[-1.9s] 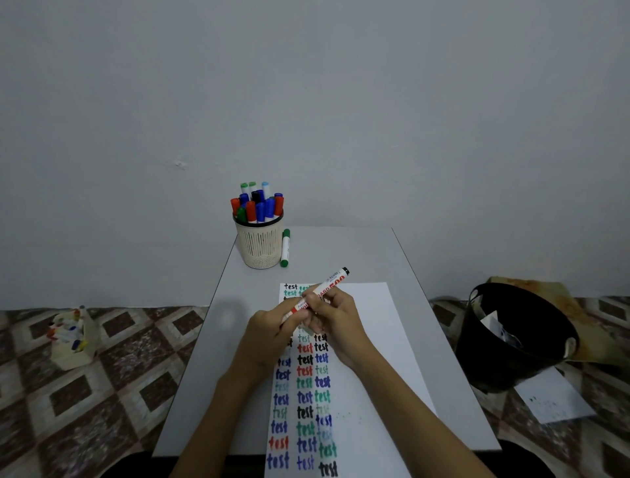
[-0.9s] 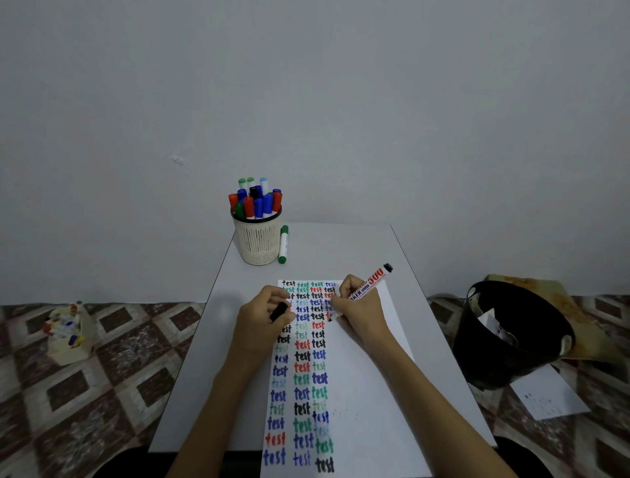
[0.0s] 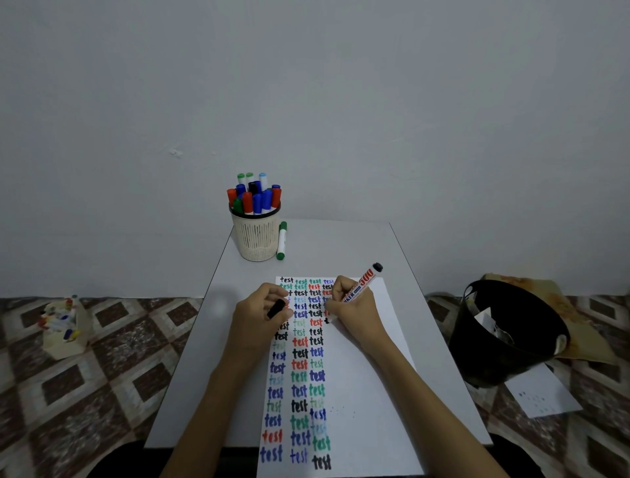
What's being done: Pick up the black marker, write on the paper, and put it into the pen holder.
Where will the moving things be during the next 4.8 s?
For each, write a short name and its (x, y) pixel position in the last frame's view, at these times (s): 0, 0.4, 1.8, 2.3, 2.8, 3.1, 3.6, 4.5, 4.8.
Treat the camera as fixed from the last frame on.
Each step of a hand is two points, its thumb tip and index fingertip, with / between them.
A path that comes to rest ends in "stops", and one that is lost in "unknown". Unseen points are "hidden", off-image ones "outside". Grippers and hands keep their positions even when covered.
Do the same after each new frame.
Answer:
black marker: (357, 288) (360, 289) (377, 286) (345, 292) (327, 297) (325, 298) (320, 302) (303, 213) (282, 158)
black marker cap: (276, 309) (276, 308) (277, 308) (284, 302) (283, 301) (281, 301) (279, 303) (288, 197) (291, 122)
left hand: (291, 310)/(286, 298) (290, 311)/(287, 298) (291, 311)/(285, 300) (294, 307)/(289, 287) (292, 307)/(290, 296) (290, 305)/(289, 294) (288, 305)/(288, 295) (285, 296)/(273, 272) (287, 298)/(278, 276)
right hand: (329, 306)/(341, 303) (332, 306)/(344, 302) (340, 291)/(357, 293) (335, 292)/(338, 288) (319, 303)/(323, 293) (323, 300)/(322, 293) (318, 297)/(317, 300) (305, 218)/(308, 211) (282, 156)/(304, 115)

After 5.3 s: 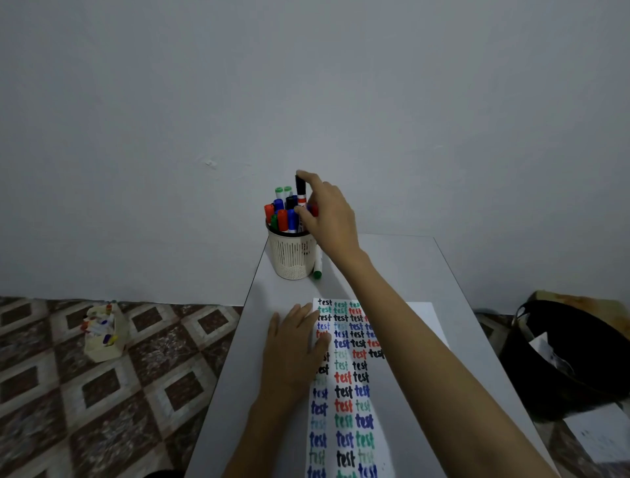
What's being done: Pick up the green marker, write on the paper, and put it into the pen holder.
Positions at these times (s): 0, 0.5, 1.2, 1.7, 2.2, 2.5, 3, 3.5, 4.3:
black marker cap: (300, 184) (314, 186) stops
green marker: (319, 260) (319, 260) (361, 268) (355, 316) (354, 318) (403, 306) (412, 334) stops
green marker cap: (317, 274) (317, 274) (336, 278) (329, 308) (320, 347) (318, 340) stops
left hand: (326, 326)/(317, 300) (327, 328)/(317, 301) (328, 324)/(314, 296) (341, 333)/(340, 326) (340, 330)/(341, 323) (331, 327)/(335, 324) (323, 339)/(330, 324) (324, 339)/(330, 328) (324, 340)/(331, 330)
right hand: (300, 205)/(301, 171) (328, 249)/(330, 224) (379, 252)/(374, 260) (335, 320)/(338, 319) (338, 318)/(340, 317) (376, 293)/(387, 297) (374, 342)/(396, 342) (373, 349)/(389, 346) (376, 348)/(394, 347)

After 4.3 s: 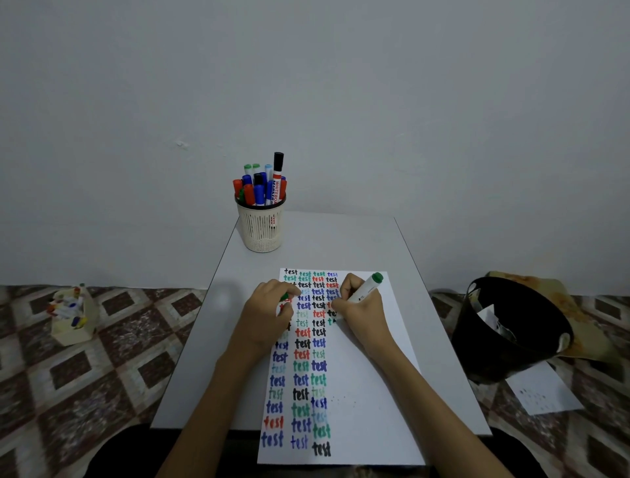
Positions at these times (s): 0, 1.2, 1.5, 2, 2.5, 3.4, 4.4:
green marker: (359, 294) (363, 293) (365, 292) (350, 286) (328, 296) (320, 304) (263, 191)
green marker cap: (285, 297) (285, 296) (284, 295) (292, 294) (292, 297) (291, 296) (262, 173)
left hand: (287, 300)/(295, 293) (286, 301)/(295, 296) (285, 296)/(296, 288) (298, 302)/(301, 288) (298, 305)/(301, 290) (297, 301)/(299, 291) (272, 304)/(262, 276)
right hand: (333, 307)/(347, 303) (339, 304)/(352, 301) (339, 304)/(353, 300) (346, 287)/(347, 281) (326, 298)/(328, 290) (308, 302)/(308, 295) (263, 186)/(261, 167)

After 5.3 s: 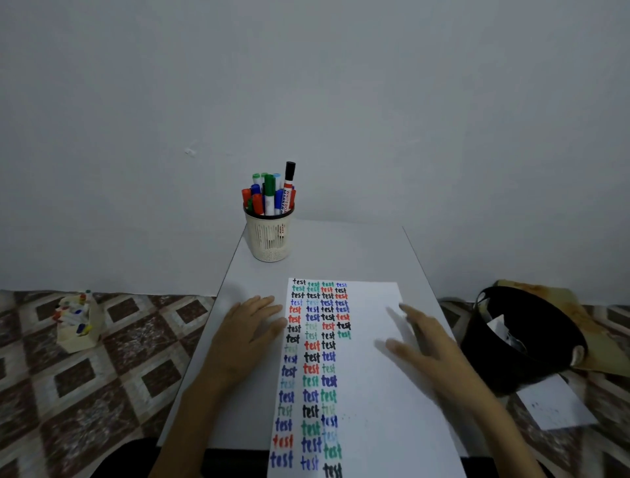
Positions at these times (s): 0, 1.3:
left hand: (285, 320)/(281, 301) (295, 477)/(298, 430)
right hand: (388, 341)/(397, 302) outside/(405, 452)

